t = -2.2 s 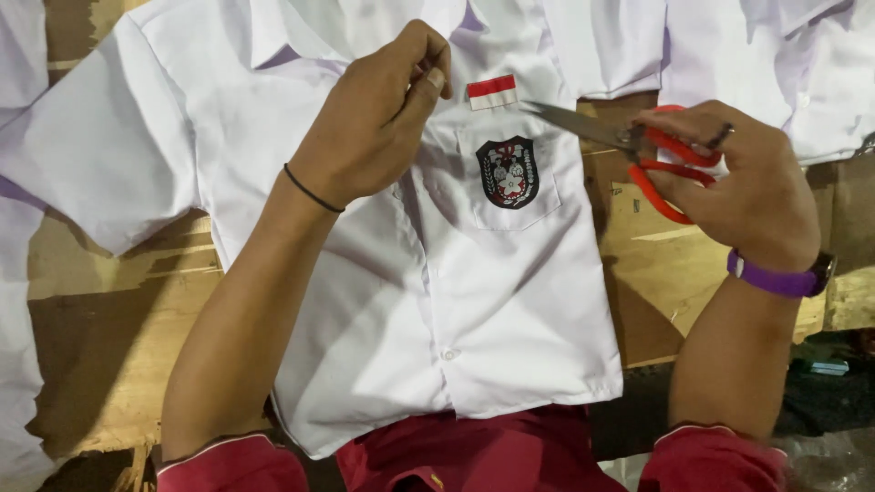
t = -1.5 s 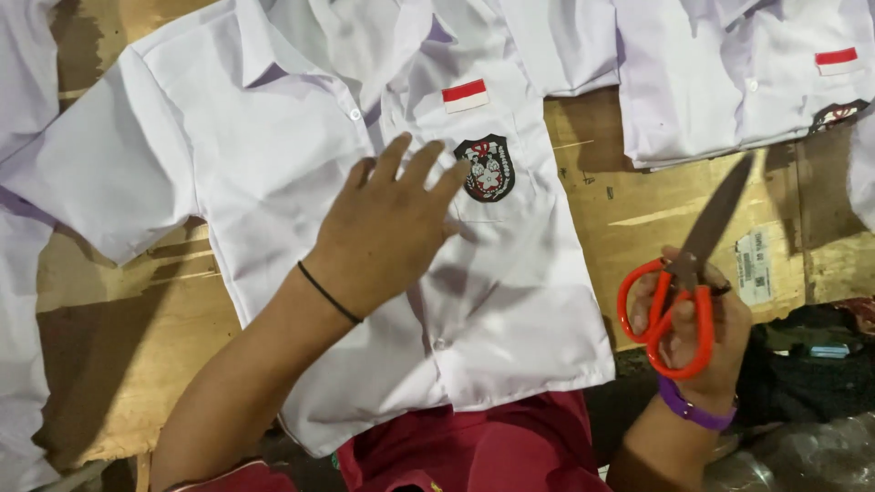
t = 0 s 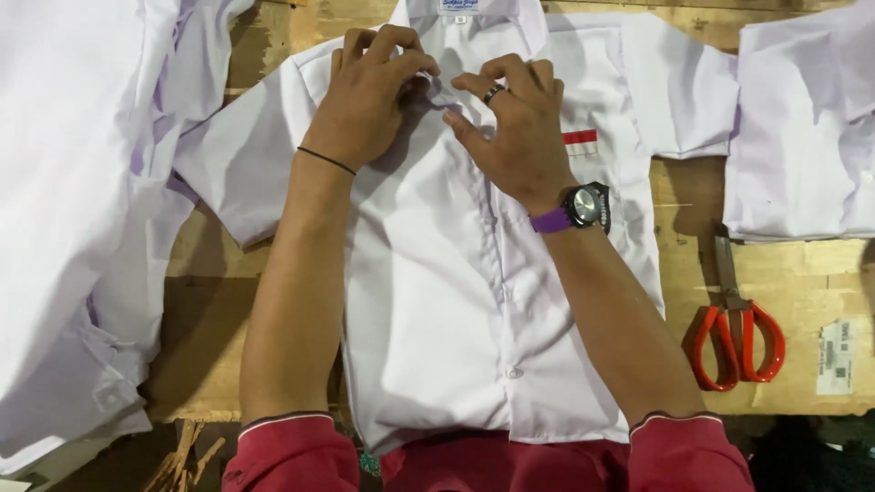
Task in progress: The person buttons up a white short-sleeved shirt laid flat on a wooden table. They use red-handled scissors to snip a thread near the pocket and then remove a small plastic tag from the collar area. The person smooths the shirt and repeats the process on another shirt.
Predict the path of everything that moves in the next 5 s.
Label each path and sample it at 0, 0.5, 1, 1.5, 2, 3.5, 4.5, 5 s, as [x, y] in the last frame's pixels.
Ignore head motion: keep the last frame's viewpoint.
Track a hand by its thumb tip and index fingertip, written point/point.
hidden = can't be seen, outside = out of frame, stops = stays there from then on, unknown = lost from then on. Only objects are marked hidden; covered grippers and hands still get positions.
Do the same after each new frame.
white short-sleeved shirt with badge: [485, 225] [487, 212] stops
left hand: [416, 91]/[433, 76] [418, 74]/[422, 82] [425, 72]/[436, 77] [410, 78]/[419, 88] [409, 78]/[416, 91] [420, 75]/[428, 88] stops
right hand: [446, 115]/[457, 84] [446, 108]/[446, 90] [454, 79]/[454, 99] [450, 88]/[444, 84] [446, 86]/[442, 88] [466, 63]/[466, 65] [487, 51]/[492, 52] [511, 41]/[512, 42]

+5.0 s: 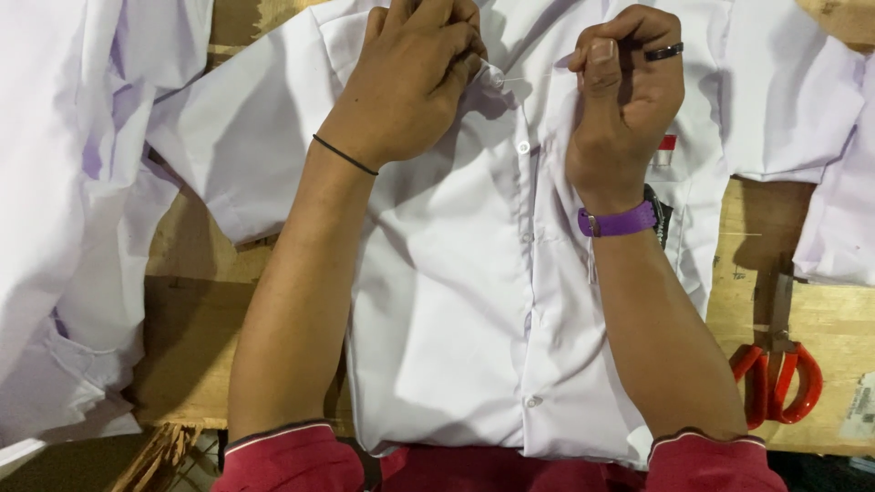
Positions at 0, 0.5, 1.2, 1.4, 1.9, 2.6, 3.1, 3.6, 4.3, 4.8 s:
left hand: [459, 59]/[468, 82] [464, 56]/[466, 85] [458, 69]/[466, 54] [484, 99]/[489, 78] [501, 100]/[494, 87] [484, 50]/[500, 51] [484, 54]/[497, 55] [500, 79]/[503, 59] [496, 69]/[493, 59] [490, 67]/[513, 19]
right hand: [603, 37]/[600, 35] [623, 27]/[624, 30] [732, 20]/[771, 4] [645, 31]/[625, 31] [512, 106]/[519, 92] [531, 68]/[532, 71] [514, 80]/[521, 76] [522, 76]/[523, 77] [556, 56]/[561, 89] [560, 54]/[543, 49]

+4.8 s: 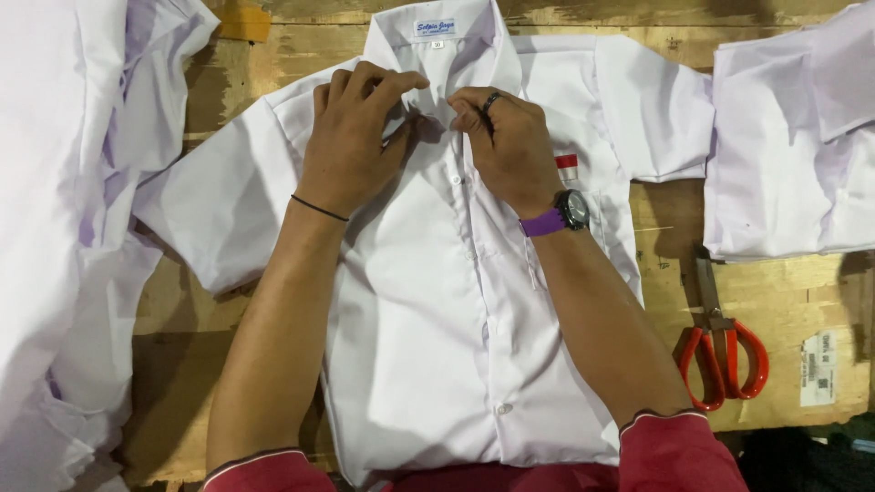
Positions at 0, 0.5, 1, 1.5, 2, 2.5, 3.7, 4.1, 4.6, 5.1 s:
white short-sleeved shirt with badge: [472, 254] [470, 253] [469, 252] [474, 260] [475, 266] [473, 257] [485, 272] stops
left hand: [413, 121]/[421, 84] [414, 122]/[420, 93] [418, 123]/[420, 97] [414, 126]/[416, 59] [415, 105]/[408, 102] [427, 100]/[423, 87] [469, 132]/[469, 77] [498, 97]/[496, 99] [477, 88]/[470, 111] [424, 88]/[428, 65]
right hand: [459, 104]/[450, 102] outside outside [620, 58]/[622, 37] [480, 107]/[470, 67] [461, 104]/[458, 89] [508, 104]/[533, 111] [518, 114]/[509, 104] [720, 23]/[774, 12] [561, 94]/[540, 62]

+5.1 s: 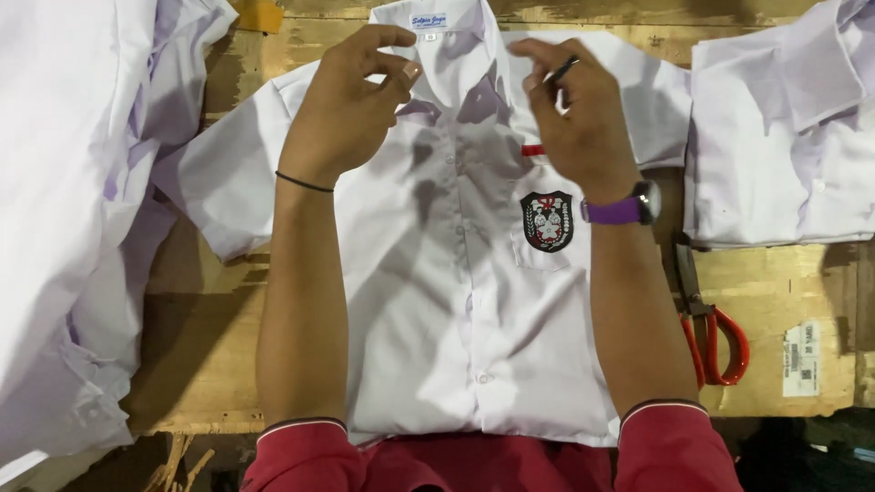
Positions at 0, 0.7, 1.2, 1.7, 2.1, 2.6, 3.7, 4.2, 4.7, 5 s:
white short-sleeved shirt with badge: [466, 238] [462, 230] [460, 225] [467, 229] [472, 215] [469, 225] [474, 242] [471, 248] [475, 231] [474, 230]
left hand: [411, 66]/[416, 47] [429, 108]/[421, 60] [450, 83]/[399, 31] unknown
right hand: [539, 77]/[519, 47] [466, 109]/[469, 108] [457, 116]/[453, 83] [491, 161]/[489, 116] [501, 219]/[507, 171] [483, 385]/[481, 343] [623, 327]/[624, 304] [617, 256]/[641, 260] [514, 91]/[507, 65] [478, 84]/[488, 66]

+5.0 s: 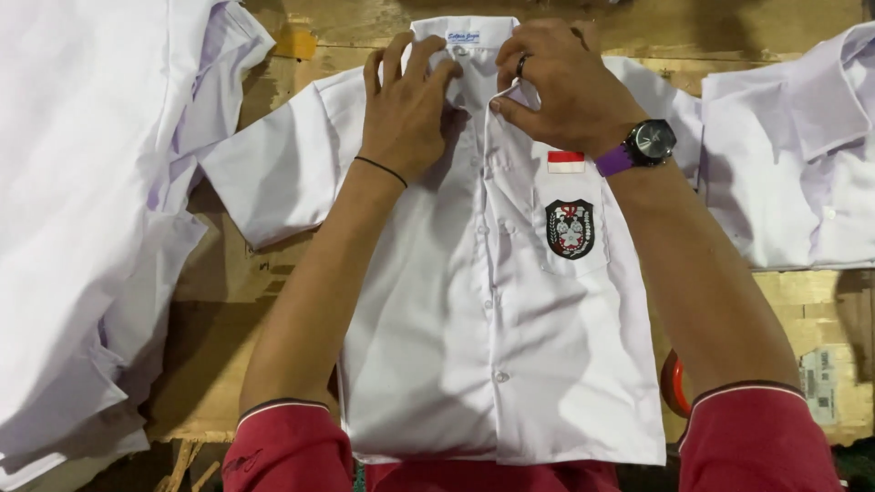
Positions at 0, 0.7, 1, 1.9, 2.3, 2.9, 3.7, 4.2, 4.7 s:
white short-sleeved shirt with badge: [489, 246] [487, 244] [485, 243] [483, 250] [483, 250] [483, 250] [495, 239] [508, 246] [497, 251]
left hand: [446, 116]/[449, 82] [509, 341]/[513, 336] [498, 396]/[499, 361] [509, 416]/[533, 388] [510, 433]/[527, 420] outside/[517, 472] [239, 182]/[208, 183] [206, 154]/[167, 153] [242, 168]/[227, 164]
right hand: [497, 107]/[507, 91] [487, 103]/[482, 109] [472, 111]/[482, 115] [451, 224]/[458, 167] [446, 228]/[456, 166] [449, 216]/[452, 176] [392, 251]/[391, 193] [407, 265]/[404, 204] [481, 209]/[464, 185]

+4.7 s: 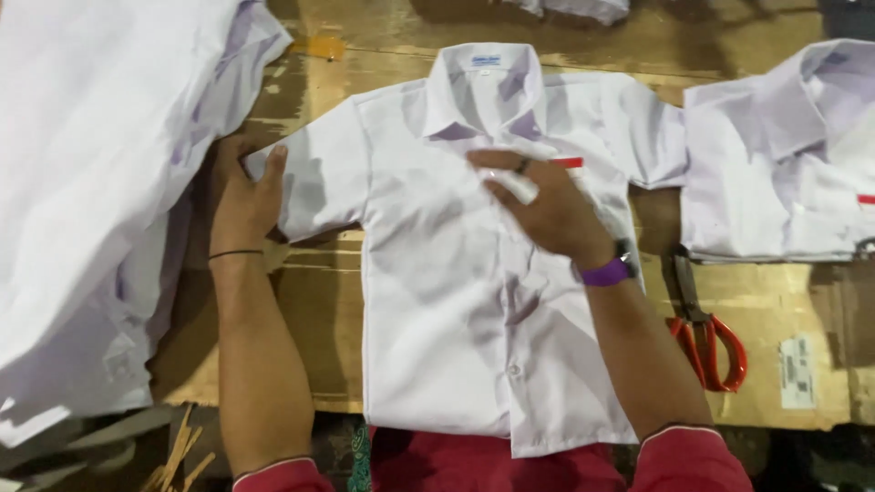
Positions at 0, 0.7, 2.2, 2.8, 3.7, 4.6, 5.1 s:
white short-sleeved shirt with badge: [498, 243] [486, 239] [481, 232] stops
left hand: [272, 149]/[257, 147] [209, 141]/[184, 143] [483, 296]/[481, 297] [485, 295]/[486, 295] stops
right hand: [489, 185]/[474, 166] [624, 99]/[642, 95] [499, 296]/[498, 298] [504, 298]/[495, 294] stops

